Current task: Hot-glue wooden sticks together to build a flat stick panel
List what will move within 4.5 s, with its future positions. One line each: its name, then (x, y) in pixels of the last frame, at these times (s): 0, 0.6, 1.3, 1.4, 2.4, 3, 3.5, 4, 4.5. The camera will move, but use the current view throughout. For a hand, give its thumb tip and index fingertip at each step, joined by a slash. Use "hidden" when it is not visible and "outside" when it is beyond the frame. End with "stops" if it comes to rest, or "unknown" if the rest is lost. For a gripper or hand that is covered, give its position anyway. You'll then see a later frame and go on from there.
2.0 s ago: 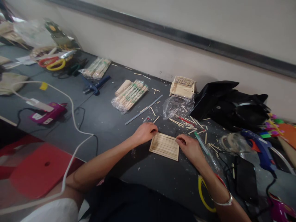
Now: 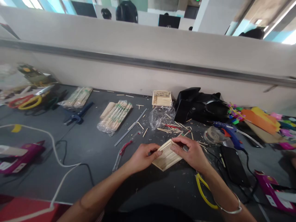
flat wooden stick panel: (167, 155) (167, 155) (165, 154) (161, 152) (150, 155) stops
left hand: (161, 152)/(163, 154) (162, 154)/(162, 157) (160, 148)/(159, 149) (157, 145)/(156, 146) (150, 153)/(152, 146) stops
right hand: (171, 145)/(169, 143) (168, 141)/(167, 144) (169, 142)/(165, 136) (166, 144)/(162, 140) (162, 145)/(161, 148) (165, 146)/(163, 150) (162, 146)/(163, 149) stops

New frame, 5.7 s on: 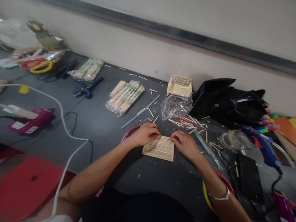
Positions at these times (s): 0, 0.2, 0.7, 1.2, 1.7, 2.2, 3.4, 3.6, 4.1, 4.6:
left hand: (157, 137)/(160, 137) (156, 135)/(159, 138) (158, 136)/(159, 134) (157, 133)/(159, 136) (166, 146)/(167, 134) (167, 160)/(166, 134) (165, 162)/(164, 138) stops
right hand: (172, 137)/(171, 141) (172, 138)/(171, 141) (173, 143)/(176, 144) (172, 142)/(172, 146) (172, 142)/(171, 145) (172, 142)/(171, 144) stops

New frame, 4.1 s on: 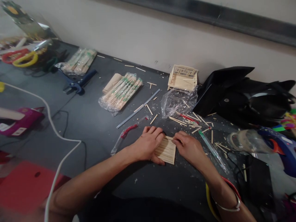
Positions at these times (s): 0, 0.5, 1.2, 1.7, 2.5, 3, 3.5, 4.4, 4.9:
blue hot glue gun: (281, 149) (281, 149) (281, 149) (285, 152) (202, 162) (196, 156) (199, 154) (195, 151) (190, 149)
left hand: (163, 167)/(163, 138) (164, 165)/(163, 139) (165, 142)/(166, 137) (163, 136)/(165, 137) (164, 136)/(165, 138) (164, 136)/(165, 138) (161, 138)/(167, 138) stops
right hand: (174, 140)/(174, 144) (174, 139)/(173, 143) (277, 161)/(271, 152) (285, 160)/(282, 173) (195, 164)/(195, 163) (188, 157)/(194, 165) (192, 154)/(196, 164) (189, 151)/(193, 160) (183, 150)/(187, 158)

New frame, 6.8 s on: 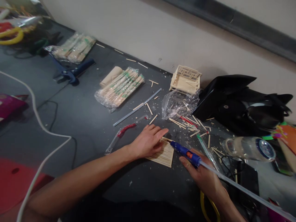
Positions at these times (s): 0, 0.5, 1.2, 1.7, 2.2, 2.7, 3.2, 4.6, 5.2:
blue hot glue gun: (188, 155) (190, 153) (193, 151) (194, 150) (193, 149) (193, 150) (195, 152) (186, 150) (184, 150)
left hand: (160, 143)/(168, 131) (168, 159)/(166, 140) (167, 170)/(165, 142) (166, 170)/(165, 142) (166, 170)/(164, 143) (166, 170)/(165, 142) (166, 170)/(165, 143) (159, 166)/(166, 130) (153, 163)/(160, 123)
right hand: (180, 155)/(185, 163) (182, 154)/(185, 161) (190, 157)/(185, 156) (193, 159)/(183, 153) (192, 157)/(182, 153) (197, 156)/(185, 153) (193, 159)/(186, 157) (181, 152)/(182, 157) (178, 151)/(182, 160)

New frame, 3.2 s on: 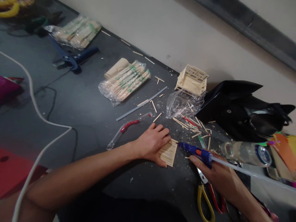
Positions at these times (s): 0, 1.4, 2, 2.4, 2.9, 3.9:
blue hot glue gun: (197, 153) (189, 151) (187, 150) (180, 146) (173, 141) (168, 139)
left hand: (167, 169)/(167, 142) (160, 164)/(170, 129) (154, 161)/(166, 122) (154, 161)/(166, 122) (155, 160)/(165, 121) (150, 159)/(159, 116)
right hand: (196, 160)/(187, 157) (184, 152)/(184, 157) (182, 151)/(184, 160) (174, 147)/(179, 156) (168, 142)/(172, 150) (164, 139)/(169, 147)

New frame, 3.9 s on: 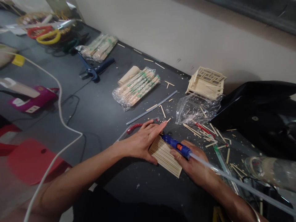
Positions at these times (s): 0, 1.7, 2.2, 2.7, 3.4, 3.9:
blue hot glue gun: (178, 147) (206, 167) (285, 202) outside (255, 183) (242, 178)
left hand: (158, 166)/(168, 122) (158, 166)/(169, 123) (159, 165)/(171, 129) (174, 150)/(177, 146) (179, 145)/(177, 146) (178, 145)/(176, 147)
right hand: (173, 147)/(178, 156) (197, 168)/(199, 174) (253, 189)/(244, 192) (280, 203)/(273, 197) (236, 180)/(233, 181) (227, 176)/(229, 184)

